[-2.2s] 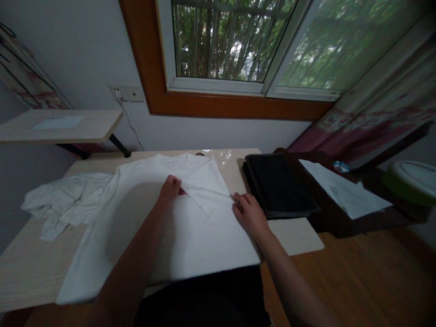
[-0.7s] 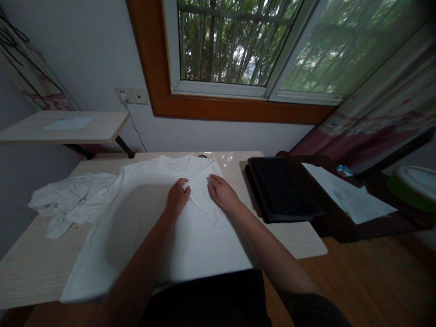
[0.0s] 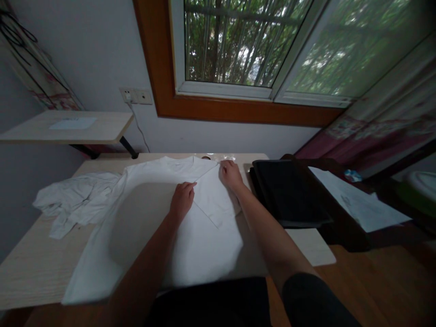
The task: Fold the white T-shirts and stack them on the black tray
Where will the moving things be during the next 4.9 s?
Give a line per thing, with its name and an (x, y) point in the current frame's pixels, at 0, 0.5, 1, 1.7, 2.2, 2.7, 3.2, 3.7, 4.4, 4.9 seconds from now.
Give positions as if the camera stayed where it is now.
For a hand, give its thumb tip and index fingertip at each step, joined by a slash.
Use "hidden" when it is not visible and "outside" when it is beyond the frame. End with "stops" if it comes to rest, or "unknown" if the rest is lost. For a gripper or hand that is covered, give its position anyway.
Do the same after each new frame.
left hand: (192, 190)/(198, 184) (192, 189)/(194, 180) (190, 188)/(191, 180) (202, 196)/(204, 186) (188, 199)/(188, 185) (160, 199)/(158, 186) (164, 202)/(163, 188) (161, 189)/(157, 178) (161, 173)/(154, 165) (161, 173)/(154, 164)
right hand: (224, 169)/(220, 163) (223, 164)/(215, 160) (224, 165)/(217, 159) (211, 178)/(215, 169) (215, 175)/(219, 167) (228, 184)/(231, 181) (240, 188)/(240, 185) (229, 186)/(228, 181) (223, 174)/(227, 166) (214, 189)/(218, 179)

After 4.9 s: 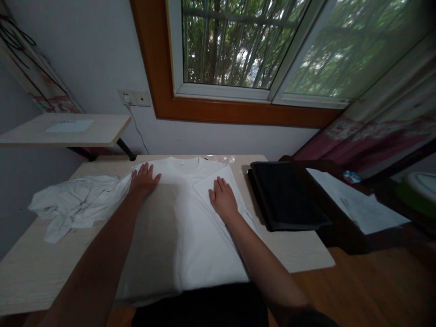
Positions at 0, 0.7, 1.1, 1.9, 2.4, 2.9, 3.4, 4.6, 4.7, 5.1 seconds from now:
white T-shirt: (181, 222) (182, 224) (185, 227) (184, 227) (185, 227) (184, 228) (184, 230) (183, 229) (183, 229) (188, 229)
left hand: (159, 175)/(152, 166) (148, 184)/(149, 178) (156, 191)/(154, 181) (159, 190)/(156, 179) (157, 187)/(154, 176) (141, 194)/(142, 185) (104, 199)/(104, 193) unknown
right hand: (212, 191)/(216, 181) (229, 195)/(227, 185) (234, 202)/(233, 190) (211, 183)/(213, 174) (212, 175)/(215, 166) (214, 174)/(215, 167) stops

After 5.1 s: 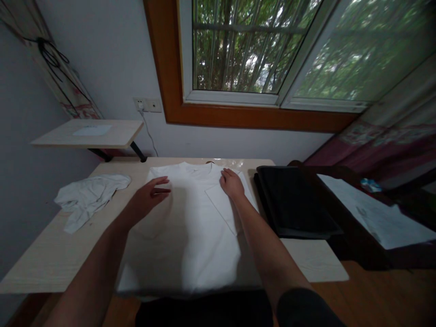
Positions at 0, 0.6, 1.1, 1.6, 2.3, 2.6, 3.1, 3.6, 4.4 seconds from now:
left hand: (166, 193)/(166, 180) (125, 225)/(126, 212) (125, 223)/(128, 214) (128, 225)/(135, 216) (127, 225)/(135, 216) (127, 226)/(136, 216) (171, 190)/(169, 180) (171, 180)/(168, 170) (166, 182)/(169, 174)
right hand: (223, 178)/(221, 171) (209, 182)/(208, 181) (179, 194)/(182, 192) (180, 190)/(189, 182) (164, 225)/(163, 229) (180, 216)/(176, 219) (222, 193)/(220, 185) (226, 189)/(229, 180) (230, 183)/(229, 176)

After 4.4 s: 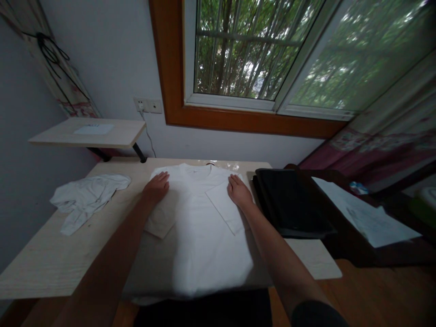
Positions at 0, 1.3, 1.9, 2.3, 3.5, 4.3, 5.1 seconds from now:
white T-shirt: (193, 228) (194, 232) (193, 222) (193, 222) (192, 222) (193, 213) (193, 203)
left hand: (167, 183)/(170, 176) (160, 194)/(159, 185) (163, 184)/(160, 175) (164, 183)/(162, 173) (155, 217)/(156, 203) (158, 193)/(160, 184) (161, 176)/(162, 168)
right hand: (230, 185)/(229, 178) (235, 195)/(236, 187) (230, 184)/(233, 176) (228, 182)/(232, 174) (234, 203)/(233, 196) (231, 187)/(232, 179) (227, 171)/(228, 165)

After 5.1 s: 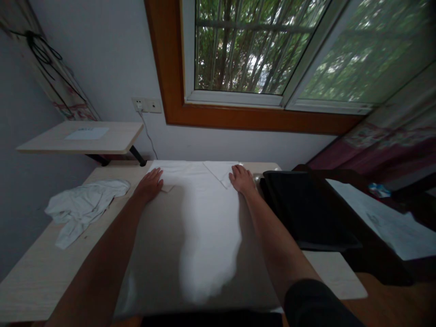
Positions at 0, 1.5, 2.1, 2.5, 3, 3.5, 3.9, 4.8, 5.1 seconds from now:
white T-shirt: (196, 209) (194, 216) stops
left hand: (162, 181)/(163, 172) (141, 211)/(147, 200) (141, 212)/(147, 200) (140, 212)/(146, 201) (140, 212)/(147, 200) (140, 211)/(145, 200) (143, 206)/(146, 195) (144, 202)/(146, 191) (145, 202)/(146, 190)
right hand: (231, 174)/(232, 167) (245, 207)/(241, 197) (244, 206)/(241, 197) (244, 207)/(240, 197) (244, 206)/(241, 197) (246, 204)/(244, 197) (245, 199)/(242, 190) (243, 196)/(241, 187) (243, 196)/(241, 187)

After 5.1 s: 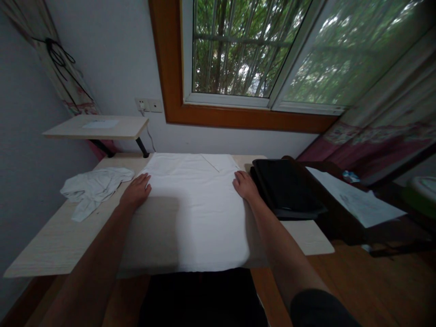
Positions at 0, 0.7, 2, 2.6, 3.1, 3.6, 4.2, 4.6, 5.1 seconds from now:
left hand: (150, 185)/(150, 177) (150, 186)/(151, 176) (181, 190)/(183, 181) (144, 205)/(146, 194) (142, 206)/(144, 195) (142, 206)/(144, 195) (142, 206)/(145, 196) (163, 208)/(170, 202) (217, 233)/(224, 232)
right hand: (236, 180)/(234, 173) (236, 180)/(234, 173) (207, 188)/(208, 179) (241, 197)/(240, 189) (242, 200)/(248, 189) (242, 209)/(235, 200) (230, 190)/(227, 190) (230, 198)/(229, 202) (233, 196)/(230, 196)

